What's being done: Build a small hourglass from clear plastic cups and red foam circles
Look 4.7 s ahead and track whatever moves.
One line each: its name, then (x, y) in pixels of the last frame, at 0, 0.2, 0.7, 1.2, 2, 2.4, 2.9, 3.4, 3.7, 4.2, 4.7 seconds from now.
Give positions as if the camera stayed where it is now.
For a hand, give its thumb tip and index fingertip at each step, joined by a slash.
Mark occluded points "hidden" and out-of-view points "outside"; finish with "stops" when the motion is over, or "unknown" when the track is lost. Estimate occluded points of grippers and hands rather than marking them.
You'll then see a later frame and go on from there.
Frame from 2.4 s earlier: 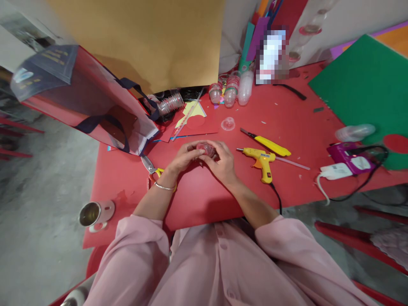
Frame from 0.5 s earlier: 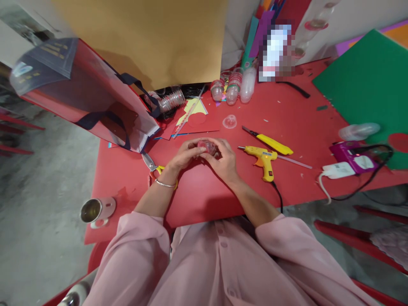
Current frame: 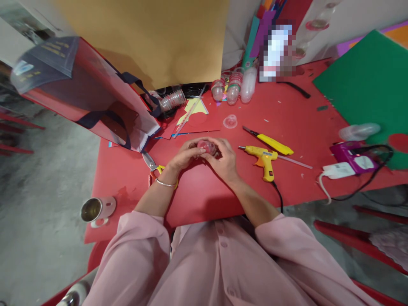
clear plastic cup with red foam base: (207, 148) (206, 147) (207, 148) (206, 147) (197, 137) (188, 133) (185, 132) (191, 135) (202, 142) (204, 142) (205, 142)
left hand: (206, 151)/(211, 142) (205, 151)/(210, 142) (205, 150)/(210, 143) (203, 149)/(211, 142) (193, 133)/(196, 128) (183, 128)/(189, 127) (176, 126)/(186, 125) (191, 135)/(193, 128) (204, 147)/(202, 133) (206, 148)/(203, 134) (208, 146)/(208, 135)
right hand: (201, 153)/(207, 141) (201, 153)/(206, 140) (200, 154)/(207, 141) (200, 153)/(206, 140) (217, 145)/(212, 138) (195, 204)/(189, 182) (185, 196)/(184, 168) (180, 210)/(190, 221) (198, 180)/(196, 177) (216, 145)/(219, 139) (205, 147)/(209, 137)

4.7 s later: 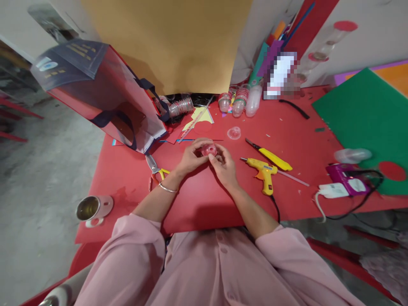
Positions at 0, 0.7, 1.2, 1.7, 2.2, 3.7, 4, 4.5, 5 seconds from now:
left hand: (213, 155)/(213, 145) (215, 161)/(216, 149) (215, 161)/(217, 149) (216, 163)/(218, 148) (217, 163)/(217, 149) (215, 163)/(216, 148) (215, 162)/(215, 147) (213, 157)/(212, 145) (215, 159)/(214, 143)
right hand: (210, 155)/(213, 146) (216, 152)/(216, 150) (215, 153)/(216, 151) (218, 153)/(214, 151) (219, 152)/(215, 150) (215, 157)/(215, 151) (215, 157)/(215, 149) (215, 156)/(216, 152) (210, 162)/(213, 148)

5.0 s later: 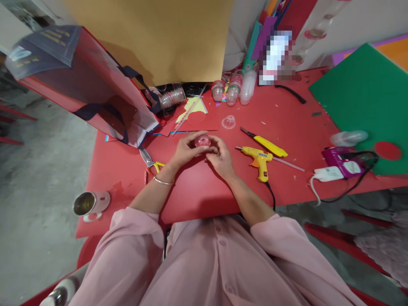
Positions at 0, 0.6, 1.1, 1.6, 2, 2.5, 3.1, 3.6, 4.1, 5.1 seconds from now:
yellow hot glue gun: (259, 157) (259, 157) (259, 157) (259, 157) (259, 157) (259, 157) (259, 157) (259, 157) (258, 157) (251, 165)
left hand: (208, 148)/(207, 133) (207, 148)/(207, 135) (206, 148)/(208, 136) (206, 148)/(207, 138) (206, 148)/(207, 138) (206, 148)/(207, 139) (208, 156)/(209, 137) (206, 146)/(203, 132) (206, 145)/(201, 132) (212, 153)/(210, 142)
right hand: (204, 152)/(206, 138) (205, 150)/(208, 133) (205, 150)/(206, 135) (206, 151)/(205, 136) (206, 151)/(204, 137) (206, 151)/(204, 138) (207, 151)/(207, 135) (207, 148)/(209, 134) (260, 168)/(262, 159) (256, 176)/(260, 166)

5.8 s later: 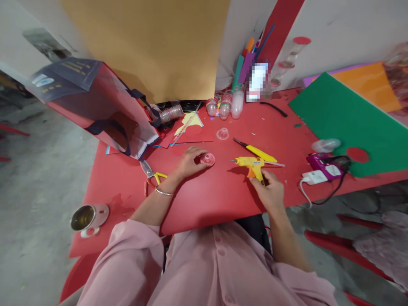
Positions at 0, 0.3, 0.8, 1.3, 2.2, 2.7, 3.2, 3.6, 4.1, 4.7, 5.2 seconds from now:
small clear plastic cup: (222, 133) (222, 133) (222, 133) (225, 130) (193, 143) (207, 142) (201, 146) (196, 150) (190, 155) (171, 137) (188, 143)
yellow hot glue gun: (252, 165) (247, 167) (251, 154) (256, 161) (252, 166) stops
left hand: (209, 164)/(209, 154) (207, 160)/(207, 148) (218, 143)/(218, 134) (230, 132)/(226, 125) (189, 138)/(191, 143) (208, 137)/(206, 140) unknown
right hand: (252, 177)/(254, 171) (251, 177)/(254, 169) (257, 166)/(258, 156) (262, 173)/(263, 164) (218, 173)/(214, 164) (157, 190)/(145, 189) (166, 172)/(154, 171) (183, 181)/(175, 166) (195, 169)/(200, 151) (172, 188)/(180, 172) (173, 195)/(168, 187)

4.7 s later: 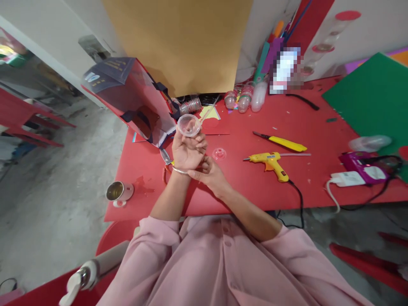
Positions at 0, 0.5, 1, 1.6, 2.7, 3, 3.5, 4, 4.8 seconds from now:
small clear plastic cup: (189, 126) (205, 132) (203, 138) (206, 142) (182, 131) (210, 135) (202, 141) (205, 145) (209, 147)
left hand: (178, 123)/(193, 121) (197, 130)/(204, 129) (202, 137)/(202, 132) (200, 138)/(205, 139) (175, 130)/(190, 126) (201, 131)/(211, 132) (204, 139)/(202, 137) (199, 140)/(205, 142) (205, 147)/(205, 141)
right hand: (188, 172)/(196, 160) (188, 177)/(184, 172) (190, 176)/(190, 171) (208, 155)/(214, 134) (194, 176)/(201, 162) (192, 184)/(190, 175) (211, 163)/(210, 161) (206, 159)/(218, 131) (231, 152)/(233, 137)

